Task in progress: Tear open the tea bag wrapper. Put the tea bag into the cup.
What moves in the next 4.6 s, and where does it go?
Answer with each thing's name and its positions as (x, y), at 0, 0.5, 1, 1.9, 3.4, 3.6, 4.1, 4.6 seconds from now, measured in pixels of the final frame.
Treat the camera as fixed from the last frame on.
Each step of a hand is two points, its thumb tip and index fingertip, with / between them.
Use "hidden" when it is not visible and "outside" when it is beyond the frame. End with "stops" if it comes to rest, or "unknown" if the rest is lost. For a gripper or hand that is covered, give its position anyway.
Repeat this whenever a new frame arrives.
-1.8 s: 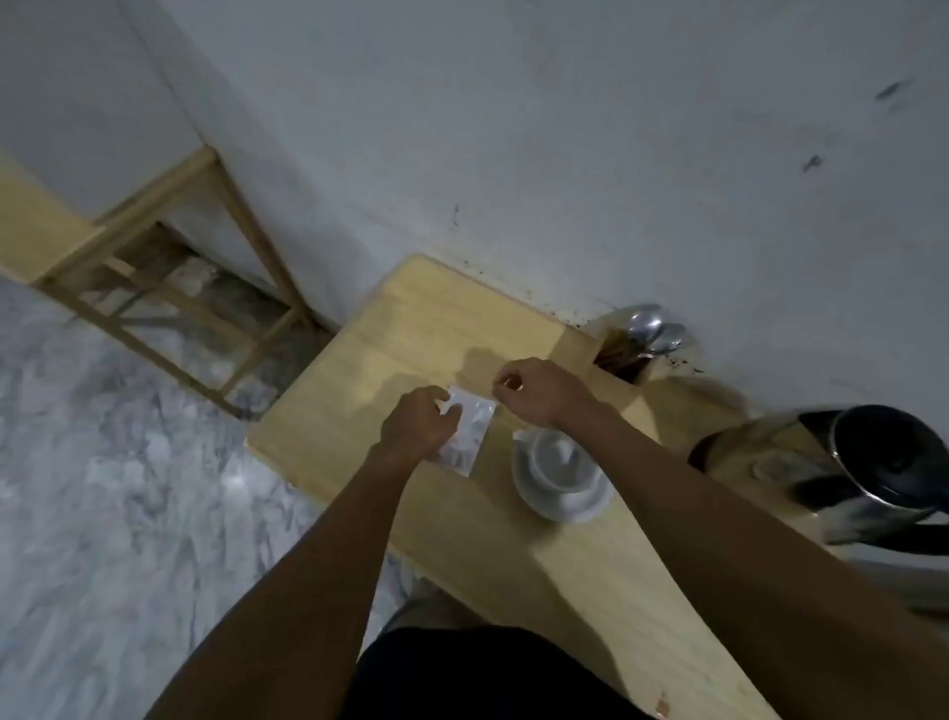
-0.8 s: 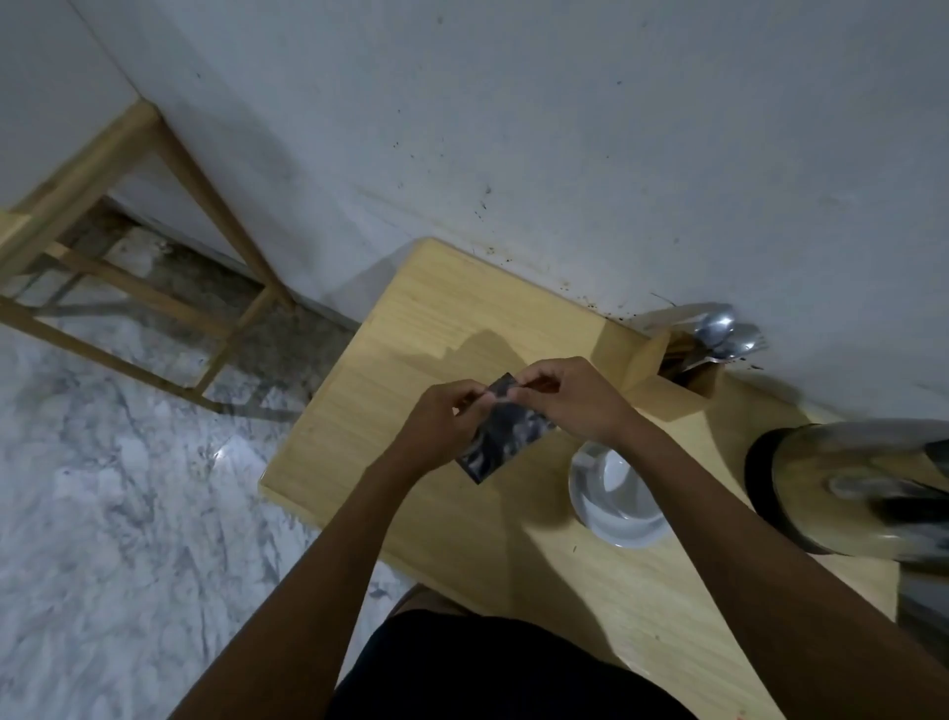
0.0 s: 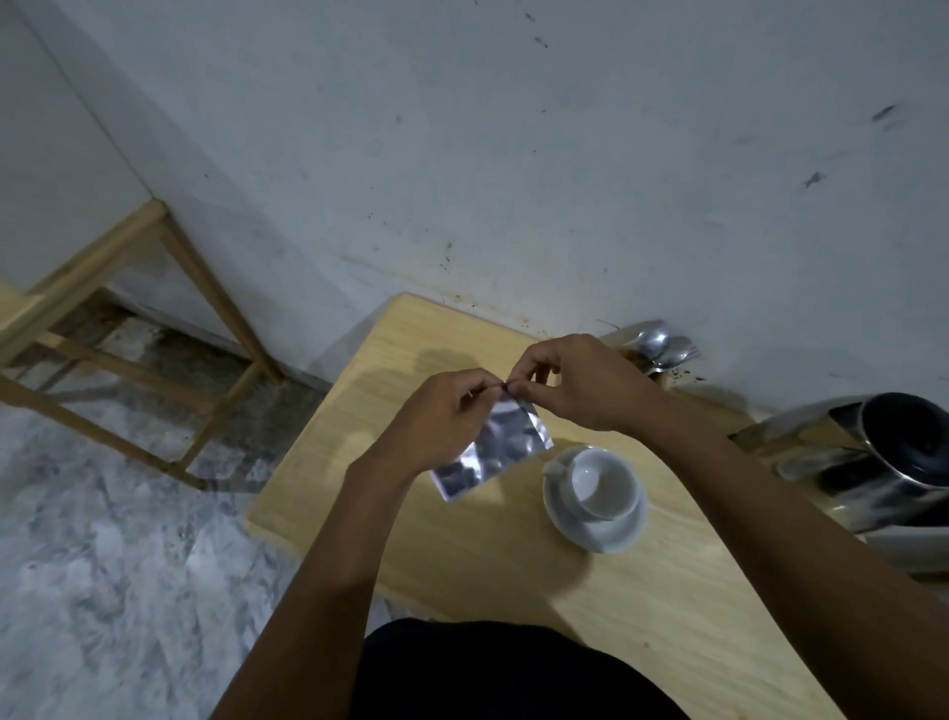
silver foil tea packet: (491, 444) (504, 457) (503, 457) (496, 455) (495, 431) (495, 426) (438, 406) (439, 446)
narrow foil wrapper strip: hidden hidden hidden hidden hidden hidden (569, 411) (477, 482)
left hand: (496, 389)/(511, 400) (505, 388)/(513, 408) (505, 386)/(515, 411) (509, 381)/(520, 406) (511, 368)/(516, 395) (509, 371)/(524, 393) (433, 357)/(449, 374) (433, 406)/(437, 434)
right hand: (509, 386)/(511, 388) (525, 386)/(518, 393) (518, 387)/(513, 377) (523, 384)/(520, 386) (524, 363)/(523, 364) (523, 372)/(520, 371) (591, 393)/(592, 388) (482, 466)/(487, 455)

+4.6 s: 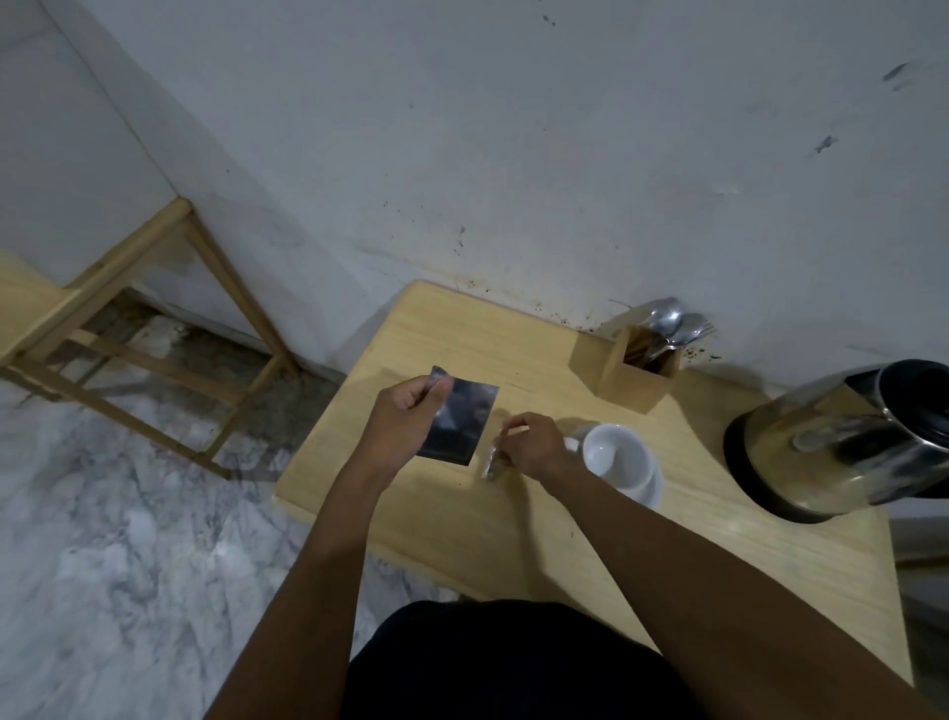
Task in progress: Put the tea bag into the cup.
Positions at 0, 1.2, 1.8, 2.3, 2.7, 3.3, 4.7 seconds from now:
silver foil tea packet: (455, 419) (642, 472) (663, 459) (653, 437) (643, 444) (641, 437) (636, 435)
left hand: (449, 380)/(453, 407) (644, 465)/(616, 480) (576, 457)/(569, 438) (573, 450)/(575, 442) (602, 444)/(600, 414) (606, 428)/(604, 432) (625, 406)/(634, 407)
right hand: (498, 443)/(503, 433) (638, 531)/(658, 493) (696, 493)/(697, 470) (693, 451)/(686, 435) (683, 453)/(678, 440) (689, 444)/(688, 436) (671, 436)/(673, 431)

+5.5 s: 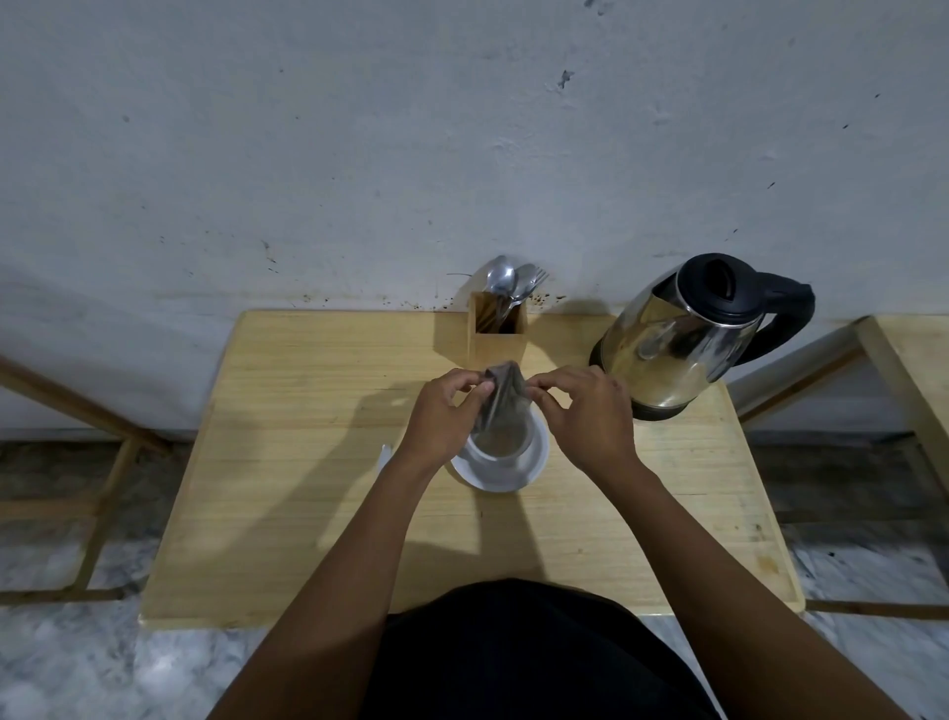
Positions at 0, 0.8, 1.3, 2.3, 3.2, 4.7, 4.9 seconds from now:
left hand: (487, 382)/(495, 384) (496, 382)/(499, 377) (494, 374)/(502, 373) (486, 378)/(488, 380) (495, 384)/(498, 383) (507, 390)/(507, 397) (503, 382)/(505, 383)
right hand: (528, 386)/(527, 384) (529, 388)/(527, 373) (535, 392)/(527, 384) (540, 384)/(540, 362) (518, 387)/(513, 385) (534, 390)/(529, 378) (524, 395)/(524, 367)

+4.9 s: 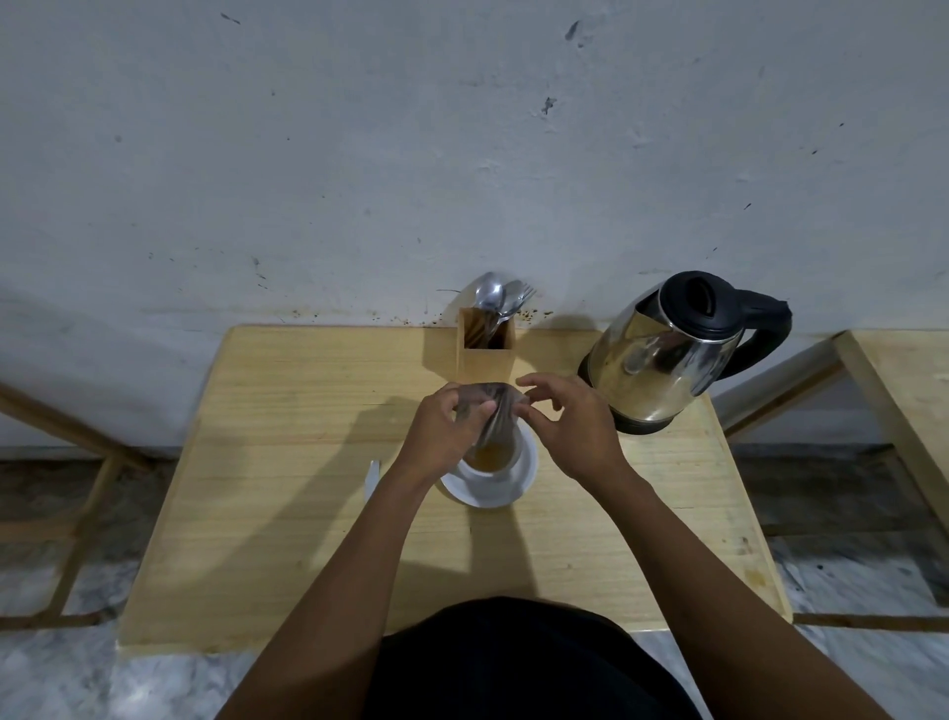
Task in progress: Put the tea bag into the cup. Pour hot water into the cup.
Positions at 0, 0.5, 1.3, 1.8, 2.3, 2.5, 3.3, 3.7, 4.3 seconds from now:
silver foil tea packet: (492, 413) (489, 412) (497, 399) (503, 383) (412, 384) (389, 433) (393, 454) (386, 462) (386, 462)
left hand: (492, 396)/(493, 398) (490, 395)/(497, 397) (487, 403)/(487, 403) (457, 395)/(471, 414) (385, 396)/(388, 395) (361, 423)/(369, 413) (404, 478)/(397, 460) (462, 433)/(459, 427) (456, 433)/(456, 435)
right hand: (512, 409)/(512, 381) (508, 407)/(513, 381) (531, 396)/(531, 389) (523, 414)/(516, 413) (495, 421)/(495, 428) (491, 434)/(499, 412) (467, 466)/(491, 413) (525, 424)/(543, 393) (749, 306)/(767, 291)

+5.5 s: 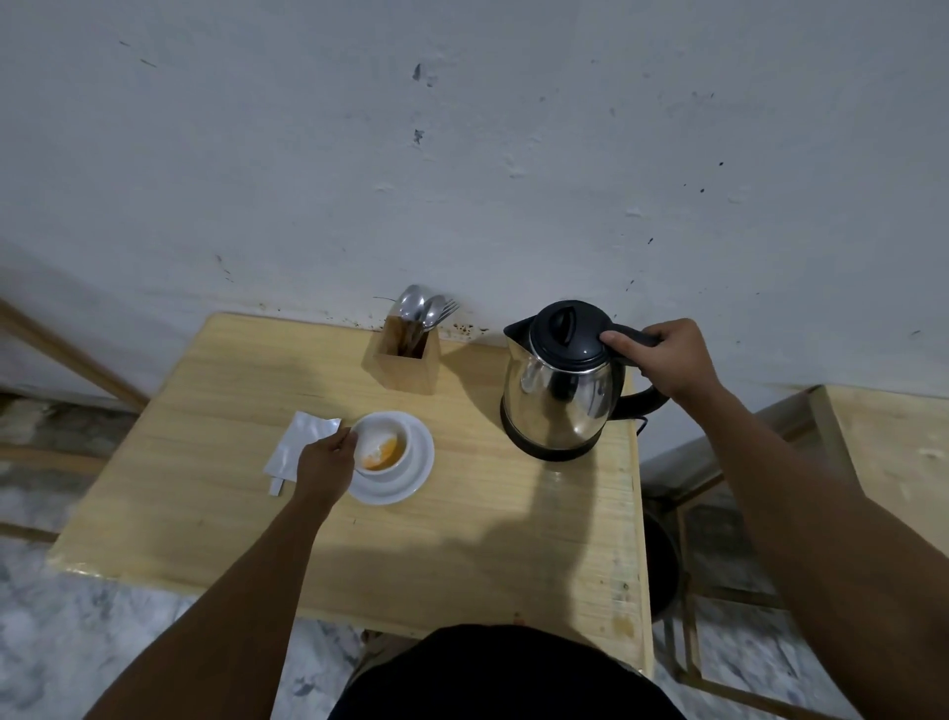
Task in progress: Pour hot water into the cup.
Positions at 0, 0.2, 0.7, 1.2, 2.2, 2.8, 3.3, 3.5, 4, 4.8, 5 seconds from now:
steel electric kettle with black handle: (562, 382) (554, 378) (491, 391) (479, 423) (486, 422) (482, 424) (490, 428) (490, 428) (491, 426) (489, 420) (486, 415)
left hand: (351, 434)/(357, 448) (349, 431)/(357, 452) (347, 439)/(359, 429) (349, 438)/(357, 425) (347, 436)/(357, 423) (346, 436)/(356, 422) (346, 436)/(358, 422) stops
right hand: (600, 338)/(655, 371) (586, 332)/(647, 360) (466, 335)/(547, 339) (397, 371)/(471, 359) (389, 377)/(446, 349) (386, 381)/(438, 348) (393, 384)/(451, 356) (394, 387)/(447, 354) (395, 383)/(452, 355) (411, 371)/(486, 357) (432, 364)/(503, 359)

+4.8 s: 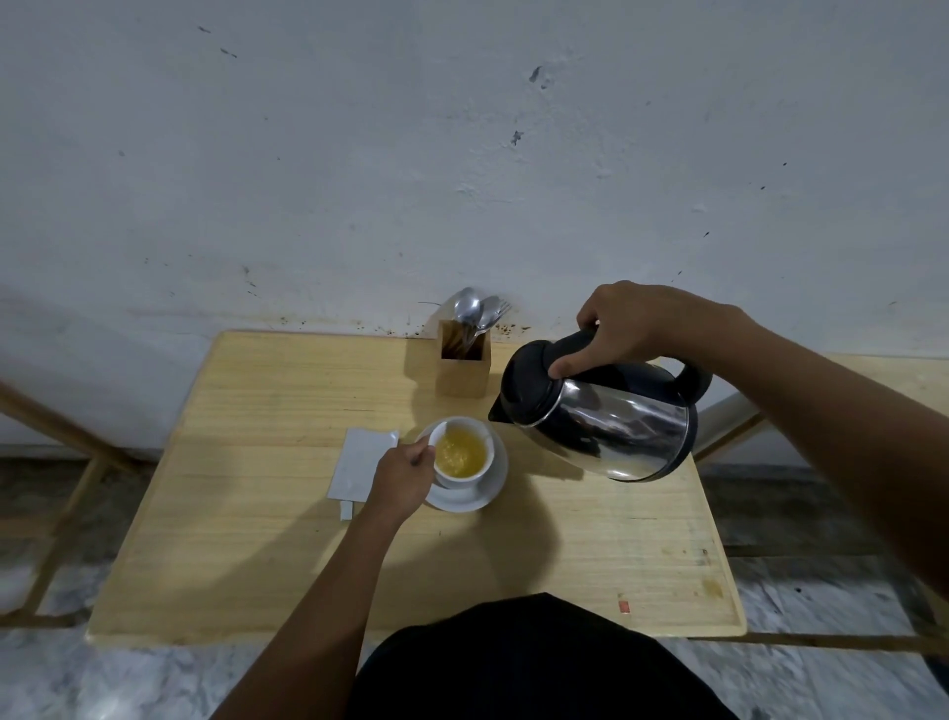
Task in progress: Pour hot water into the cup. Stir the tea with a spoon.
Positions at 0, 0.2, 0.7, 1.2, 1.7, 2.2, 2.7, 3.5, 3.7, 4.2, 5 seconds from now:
steel electric kettle with black handle: (596, 411) (591, 406) (637, 385) (634, 362) (630, 361) (626, 371) (623, 371) (637, 363) stops
metal spoon: hidden hidden hidden hidden hidden hidden hidden (472, 312) (469, 313) (468, 315) (523, 355)
left hand: (429, 445)/(433, 432) (429, 445)/(436, 434) (428, 443)/(437, 468) (426, 446)/(439, 471) (430, 443)/(435, 461) (434, 445)/(444, 453) (434, 441)/(441, 455) (429, 446)/(432, 444) (429, 444)/(435, 445) (428, 442)/(434, 452) (428, 445)/(433, 440)
right hand: (547, 369)/(605, 350) (573, 359)/(620, 350) (700, 323)/(729, 356) (701, 309)/(713, 343) (715, 299)/(721, 342) (699, 307)/(719, 349) (724, 307)/(702, 323) (476, 341)/(480, 357) (459, 331)/(465, 344) (463, 334)/(463, 341) (525, 373)/(530, 382)

